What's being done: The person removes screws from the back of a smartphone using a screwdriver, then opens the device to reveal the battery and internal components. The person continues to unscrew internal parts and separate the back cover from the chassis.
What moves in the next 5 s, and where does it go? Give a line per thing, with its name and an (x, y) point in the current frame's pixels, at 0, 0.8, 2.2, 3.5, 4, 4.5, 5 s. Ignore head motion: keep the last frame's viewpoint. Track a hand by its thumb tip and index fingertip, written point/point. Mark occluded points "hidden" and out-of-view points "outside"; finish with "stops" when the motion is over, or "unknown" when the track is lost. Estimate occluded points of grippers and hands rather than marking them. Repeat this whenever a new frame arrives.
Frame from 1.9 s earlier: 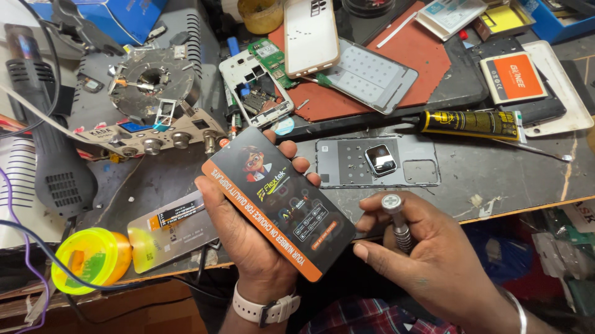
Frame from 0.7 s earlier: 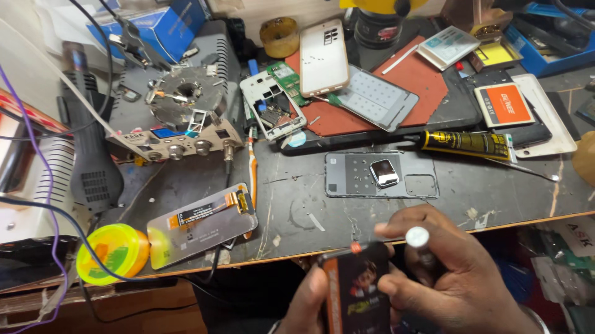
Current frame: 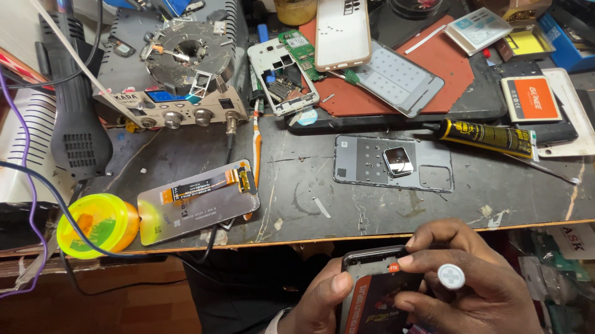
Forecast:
smartphone chassis with exposed battery: (372, 288) (372, 290) (366, 275) (408, 297) (409, 302) (399, 296) (389, 280)
replacement screen with printed film and gold back: (379, 304) (384, 313) (383, 293) (441, 308) (441, 314) (441, 319) (447, 311)
silver precision screwdriver: (446, 286) (486, 247) (455, 252) (560, 239) (490, 308) (470, 288) (479, 280)
left hand: (343, 275)/(411, 268) (332, 296)/(410, 274) (352, 270)/(407, 250) (421, 314)/(429, 263) (424, 315)/(430, 263) (415, 318)/(428, 262) (396, 313)/(420, 256)
right hand: (406, 305)/(405, 274) (461, 259)/(447, 249) (421, 280)/(414, 251) (511, 257)/(489, 263) (458, 313)/(451, 291) (449, 301)/(448, 273) (495, 329)/(459, 271)

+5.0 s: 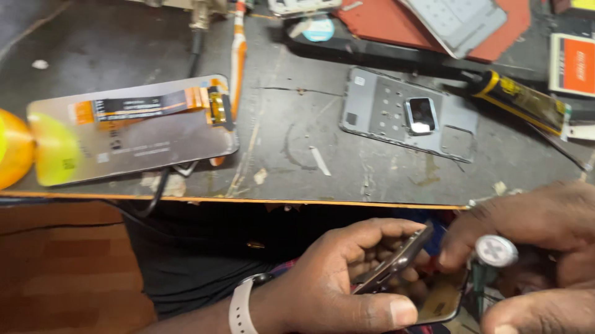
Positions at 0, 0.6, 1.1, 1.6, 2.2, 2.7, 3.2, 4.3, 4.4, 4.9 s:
smartphone chassis with exposed battery: (392, 264) (402, 287) (385, 266) (356, 258) (331, 189) (345, 130) (319, 147) (336, 152) (341, 147) (334, 151)
replacement screen with printed film and gold back: (442, 297) (411, 327) outside outside (503, 274) (512, 147) (483, 152) (459, 159) (454, 159) (450, 161)
silver precision screwdriver: (486, 269) hidden hidden hidden hidden outside (585, 195) (557, 197) (550, 196) (542, 178)
left hand: (411, 316)/(427, 237) outside/(409, 265) (394, 314)/(409, 244) (364, 299)/(391, 243) (322, 188)/(363, 130) (312, 129)/(324, 101) (278, 173)/(256, 121) (343, 208)/(331, 131) (385, 225)/(386, 144) (411, 205)/(431, 126)
right hand: (497, 325)/(461, 255) outside/(459, 333) outside outside/(462, 324) (554, 312)/(550, 274) outside (562, 181)/(587, 156) (544, 198)/(547, 155) (536, 202)/(540, 157) (514, 206)/(517, 154)

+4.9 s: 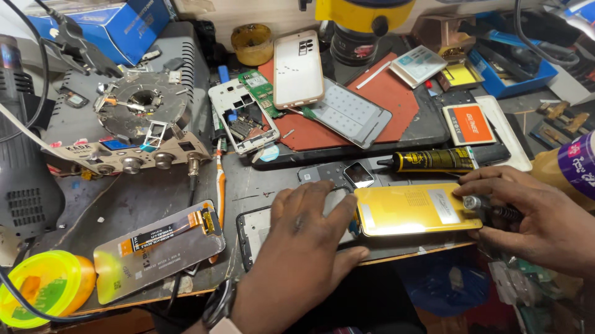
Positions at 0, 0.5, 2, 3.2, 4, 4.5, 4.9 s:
smartphone chassis with exposed battery: (293, 232) (293, 232) (295, 224) (303, 227) (305, 231) (306, 231) (310, 230)
replacement screen with printed film and gold back: (416, 209) (420, 204) (401, 210) stops
silver precision screwdriver: (491, 208) (494, 201) (409, 216) (356, 192) (446, 203) (391, 205) (371, 193)
left hand: (362, 258)/(352, 198) (393, 246)/(380, 180) (267, 274)/(247, 210) (286, 265)/(273, 207) (289, 266)/(273, 206) (303, 272)/(279, 210) (312, 270)/(284, 212)
right hand: (480, 237)/(463, 192) (476, 226)/(476, 180) (421, 227)/(442, 211) (368, 217)/(352, 190) (437, 213)/(434, 184) (409, 222)/(395, 197) (388, 212)/(375, 190)

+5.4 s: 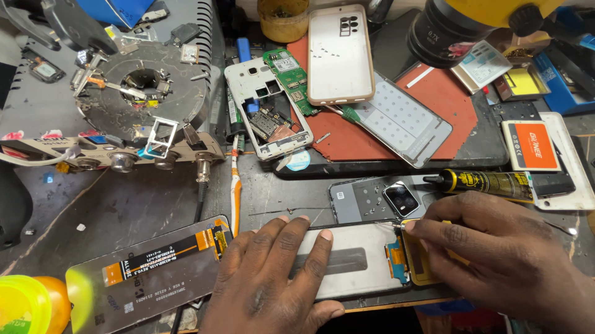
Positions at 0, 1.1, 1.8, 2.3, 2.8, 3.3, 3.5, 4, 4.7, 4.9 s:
smartphone chassis with exposed battery: (342, 260) (349, 267) (349, 272) (344, 279) (338, 298) stops
replacement screen with printed film and gold back: (437, 252) (437, 252) (437, 252) (437, 252) (437, 252) (437, 252) (437, 252) (502, 263) (526, 266) (500, 274)
silver precision screwdriver: (409, 227) (433, 216) (513, 289) (505, 272) (506, 256) (558, 250) outside outside (592, 270) (576, 278)
left hand: (339, 314)/(322, 243) (346, 318)/(332, 243) (344, 323)/(328, 247) outside/(288, 233) outside/(257, 251) outside/(334, 276) outside/(447, 275) (487, 300)/(506, 238) outside/(549, 232) outside/(503, 227)
right hand: (432, 256)/(414, 227) (440, 236)/(421, 198) (486, 302)/(480, 228) (476, 289)/(475, 225) (485, 258)/(485, 232) (545, 260)/(539, 235) (590, 265)/(585, 242) outside outside/(555, 236) outside/(534, 246)

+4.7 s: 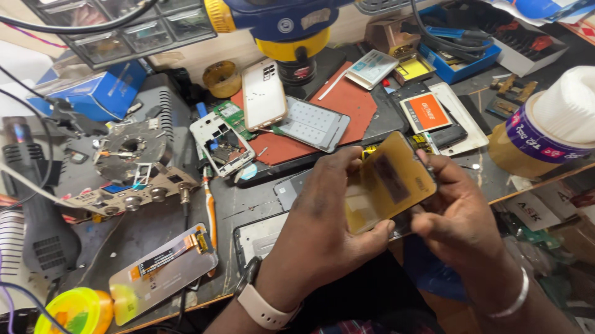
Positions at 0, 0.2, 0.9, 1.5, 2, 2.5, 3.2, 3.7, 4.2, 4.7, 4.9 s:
smartphone chassis with exposed battery: (274, 239) (274, 239) (274, 239) (287, 234) (290, 231) (291, 233) (295, 233) (266, 194) (256, 193) stops
replacement screen with printed film and gold back: (386, 183) (363, 191) (304, 214) (289, 233) (290, 231) (291, 233) (297, 232) hidden hidden hidden hidden
silver precision screwdriver: (430, 173) (398, 176) (325, 209) (369, 191) (365, 205) (366, 201) (379, 175) (371, 173) (310, 216) (296, 214) (299, 214)
left hand: (389, 229)/(357, 151) (373, 234)/(332, 156) (209, 221)/(226, 195) (243, 247)/(218, 216) (251, 260)/(221, 215) (267, 271)/(215, 212) (287, 269)/(278, 217) (232, 208)/(279, 192) (217, 199)/(261, 170) (217, 205)/(258, 177) (218, 205)/(259, 177)
right hand: (430, 221)/(417, 162) (388, 230)/(381, 167) (306, 263)/(295, 173) (350, 226)/(344, 173) (356, 246)/(345, 182) (357, 240)/(345, 183) (382, 190)/(371, 165) (373, 187)/(372, 162) (321, 232)/(322, 209) (304, 227)/(307, 205) (305, 225)/(310, 203)

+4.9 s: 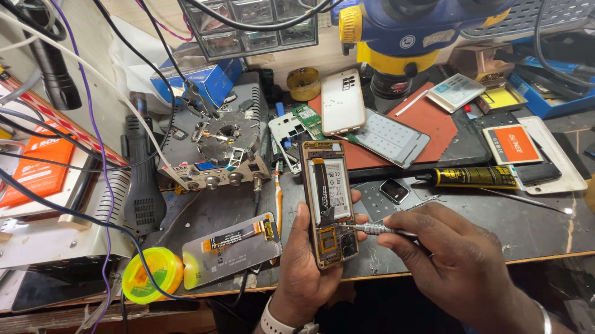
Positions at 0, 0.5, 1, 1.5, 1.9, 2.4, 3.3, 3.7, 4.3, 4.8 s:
silver precision screwdriver: (378, 229) (360, 223) (360, 221) (361, 221) (401, 208) (402, 221) (362, 231) stops
left hand: (295, 205)/(335, 185) (294, 207)/(330, 184) (294, 207)/(333, 186) (295, 208)/(330, 183) (294, 205)/(333, 182) (304, 204)/(345, 189) (302, 205)/(343, 191) stops
right hand: (384, 242)/(392, 221) (373, 235)/(365, 213) (376, 229)/(367, 212) (371, 230)/(368, 220) (410, 219)/(404, 207) (399, 232)/(398, 213) (368, 253)/(356, 216) (363, 249)/(353, 221) (365, 261)/(362, 215) (359, 261)/(361, 217)

